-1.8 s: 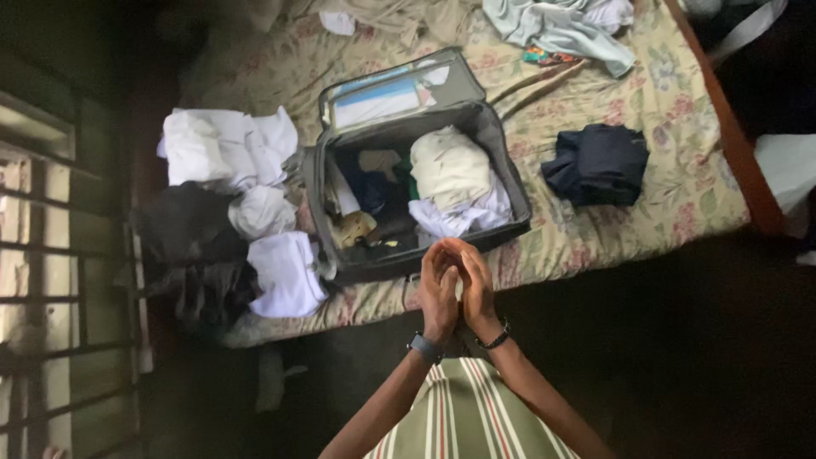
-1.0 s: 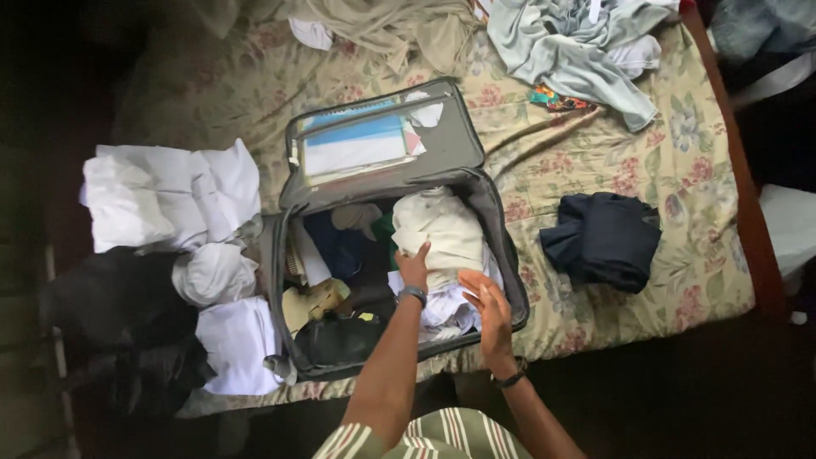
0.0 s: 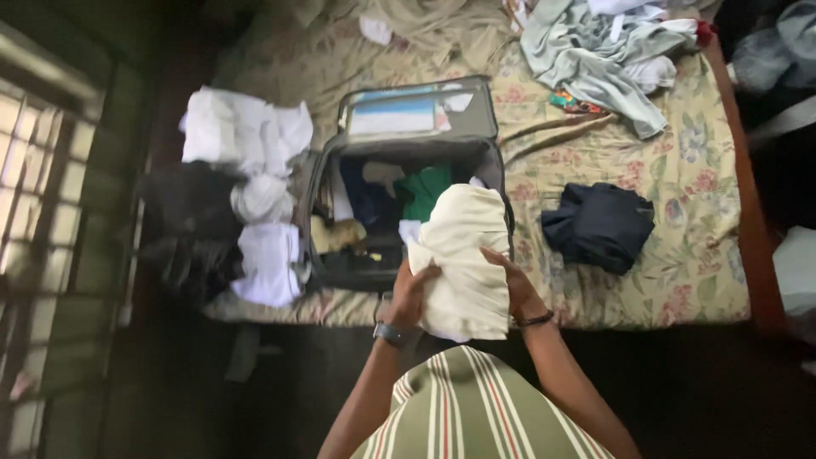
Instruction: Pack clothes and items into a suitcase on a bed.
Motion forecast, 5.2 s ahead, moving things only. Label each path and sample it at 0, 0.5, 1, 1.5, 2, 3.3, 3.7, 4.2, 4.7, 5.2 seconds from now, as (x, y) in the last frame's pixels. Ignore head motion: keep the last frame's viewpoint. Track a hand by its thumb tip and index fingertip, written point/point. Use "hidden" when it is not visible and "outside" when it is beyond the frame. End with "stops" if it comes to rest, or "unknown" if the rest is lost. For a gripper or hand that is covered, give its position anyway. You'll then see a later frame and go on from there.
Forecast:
folded cream garment: (463, 263) (464, 343) (426, 362) (348, 425) (279, 406) (226, 261) (236, 251) (262, 240) stops
left hand: (434, 270)/(434, 253) (459, 342)/(401, 316) (405, 373)/(400, 340) (329, 411)/(332, 370) (250, 406)/(261, 375) (215, 252)/(222, 242) (224, 241)/(232, 235) (222, 234)/(223, 224) (207, 252)/(219, 235) (330, 300)/(340, 279)
right hand: (493, 260)/(477, 249) (483, 319)/(468, 309) (463, 314)/(458, 285) (354, 379)/(354, 347) (301, 329)/(294, 335) (234, 255)/(260, 236) (243, 254)/(270, 233) (228, 238)/(244, 227) (250, 250)/(258, 234) (376, 298)/(370, 274)

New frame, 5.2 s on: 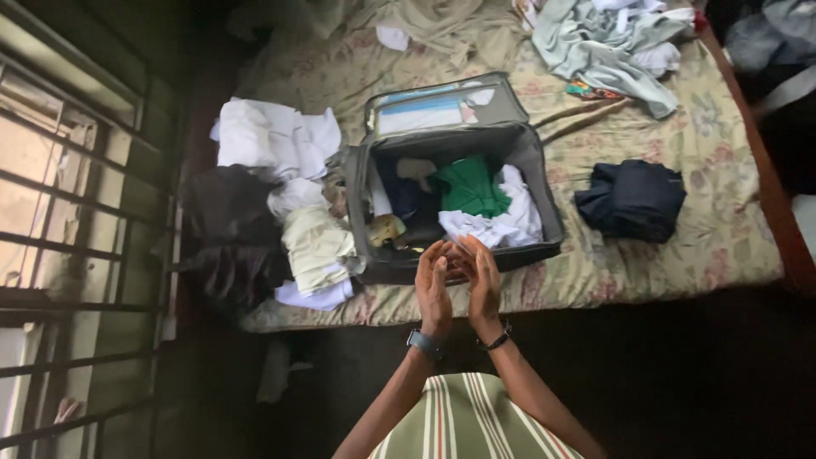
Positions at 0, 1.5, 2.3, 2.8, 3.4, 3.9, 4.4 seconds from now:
folded green garment: (471, 186) (462, 194) (482, 174) (530, 238) (487, 266) (352, 316) (324, 320)
left hand: (439, 260)/(441, 243) (455, 200)/(445, 197) (473, 197)/(461, 185) (502, 254)/(496, 234) (439, 311)/(388, 292) (308, 346)/(324, 324) (303, 343)/(307, 320)
right hand: (484, 254)/(469, 236) (471, 184)/(486, 181) (488, 187)/(511, 167) (535, 257)/(525, 243) (503, 275)/(502, 257) (392, 325)/(384, 311) (350, 315)/(343, 306)

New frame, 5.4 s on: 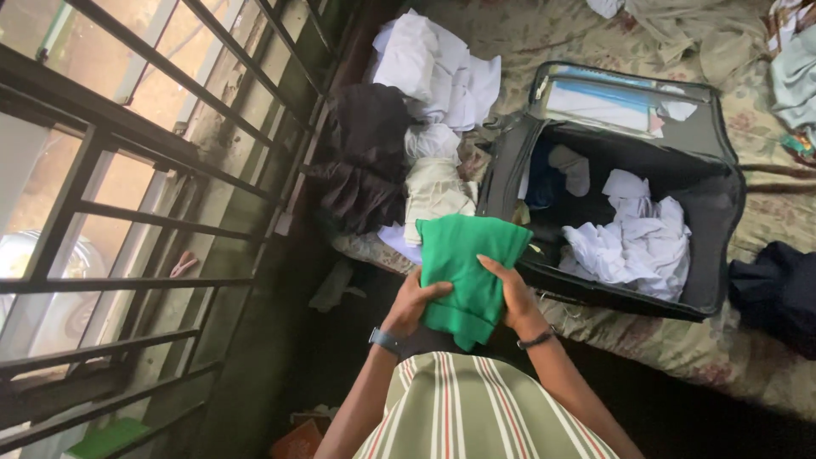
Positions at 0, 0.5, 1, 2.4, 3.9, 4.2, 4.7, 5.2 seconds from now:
folded green garment: (468, 275) (426, 215) (421, 190) (475, 210) stops
white boxer briefs: (609, 254) (609, 254) (609, 254) (609, 254) (699, 262) (687, 281) (794, 328) (723, 284)
left hand: (448, 286)/(446, 265) (404, 217)/(406, 208) (392, 193)/(386, 177) (634, 312)/(636, 313) (753, 239)/(768, 245) outside outside outside
right hand: (484, 258)/(471, 249) (424, 213)/(448, 202) (425, 210)/(444, 202) (704, 357)/(680, 335) outside/(772, 227) (789, 299)/(771, 264) outside outside

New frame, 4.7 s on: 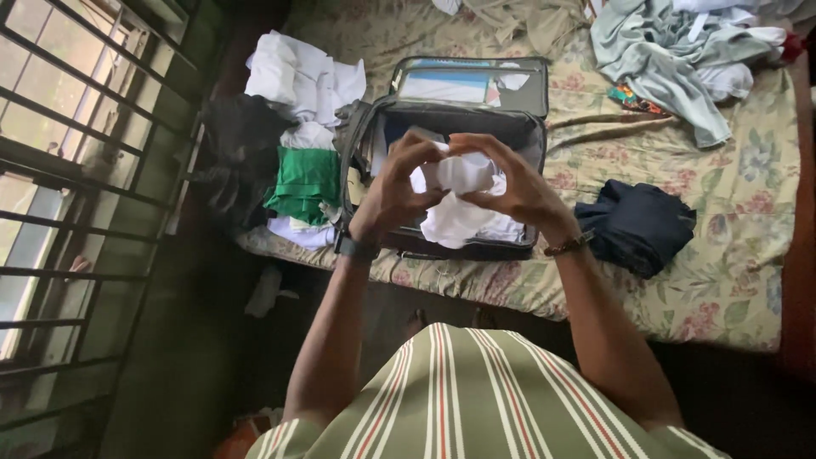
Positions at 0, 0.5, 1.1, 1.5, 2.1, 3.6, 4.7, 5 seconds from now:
white boxer briefs: (455, 198) (404, 177) (399, 188) (399, 168) (420, 179) (413, 139) (424, 195) (417, 183)
left hand: (443, 191)/(442, 156) (329, 131)/(322, 122) (311, 175)/(301, 167) (270, 179)/(260, 162) (408, 173)/(386, 151) (361, 181)/(327, 115) (350, 158)/(389, 163) (376, 196)/(376, 152)
right hand: (461, 198)/(459, 145) (461, 157)/(488, 157) (464, 164)/(472, 159) (494, 170)/(512, 168) (419, 173)/(436, 143) (435, 177)/(438, 156) (455, 169)/(448, 154) (437, 182)/(435, 164)

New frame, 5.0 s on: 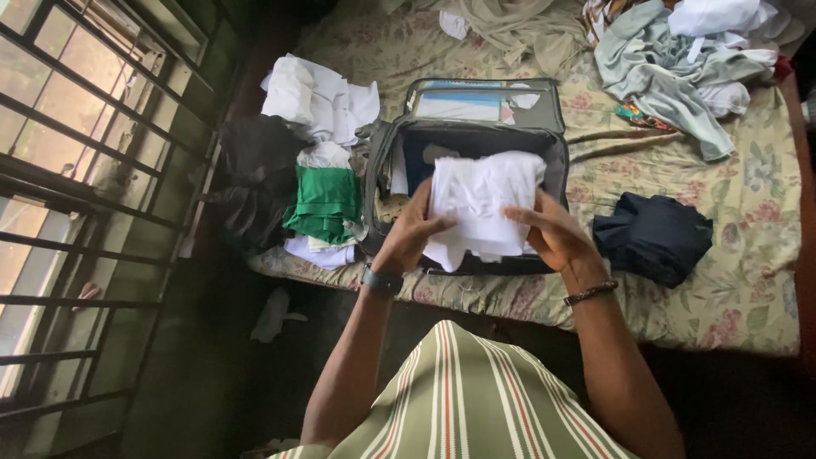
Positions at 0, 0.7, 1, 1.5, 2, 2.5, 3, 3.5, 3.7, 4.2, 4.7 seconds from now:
white boxer briefs: (482, 208) (463, 244) (461, 220) (431, 239) (437, 222) (376, 205) (337, 188) (326, 159) stops
left hand: (455, 221)/(446, 177) (444, 223)/(457, 205) (393, 189)/(379, 161) (413, 233)/(415, 216) (413, 221)/(407, 206) (349, 198)/(346, 187) (304, 179)/(300, 170) (294, 159)/(278, 155) (301, 156)/(303, 153) (388, 177)/(395, 182) (430, 208)/(435, 212)
right hand: (517, 207)/(503, 189) (464, 239)/(453, 200) (451, 209)/(456, 205) (416, 227)/(431, 203) (429, 182)/(431, 177) (366, 188)/(375, 167) (311, 178)/(331, 155) (315, 161)/(329, 146) (323, 159)/(332, 151) (409, 187)/(410, 184) (471, 247)/(474, 243)

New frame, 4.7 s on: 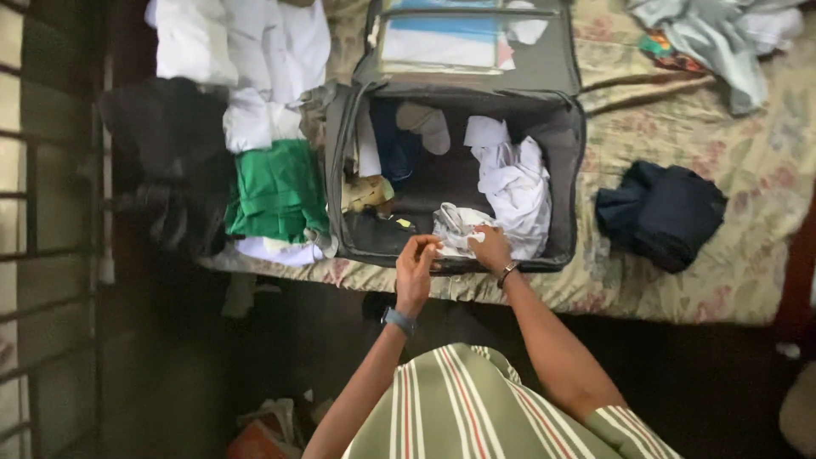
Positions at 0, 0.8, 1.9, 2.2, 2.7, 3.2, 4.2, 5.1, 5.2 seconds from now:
off-white briefs: (462, 228) (467, 210) (477, 372) (529, 362) (658, 342) (647, 358) (567, 308) (508, 276) (506, 273)
left hand: (431, 244)/(437, 243) (430, 229)/(444, 223) (463, 393)/(455, 334) (512, 398)/(522, 343) (500, 332)/(472, 321) (471, 376)/(463, 358) (572, 343)/(592, 300) (490, 289)/(487, 249) (481, 284)/(462, 234)
right hand: (471, 242)/(473, 233) (534, 246)/(499, 245) (521, 362)/(516, 334) (614, 346)/(596, 329) outside outside (626, 355)/(654, 282) (563, 274)/(545, 247) (552, 268)/(566, 235)

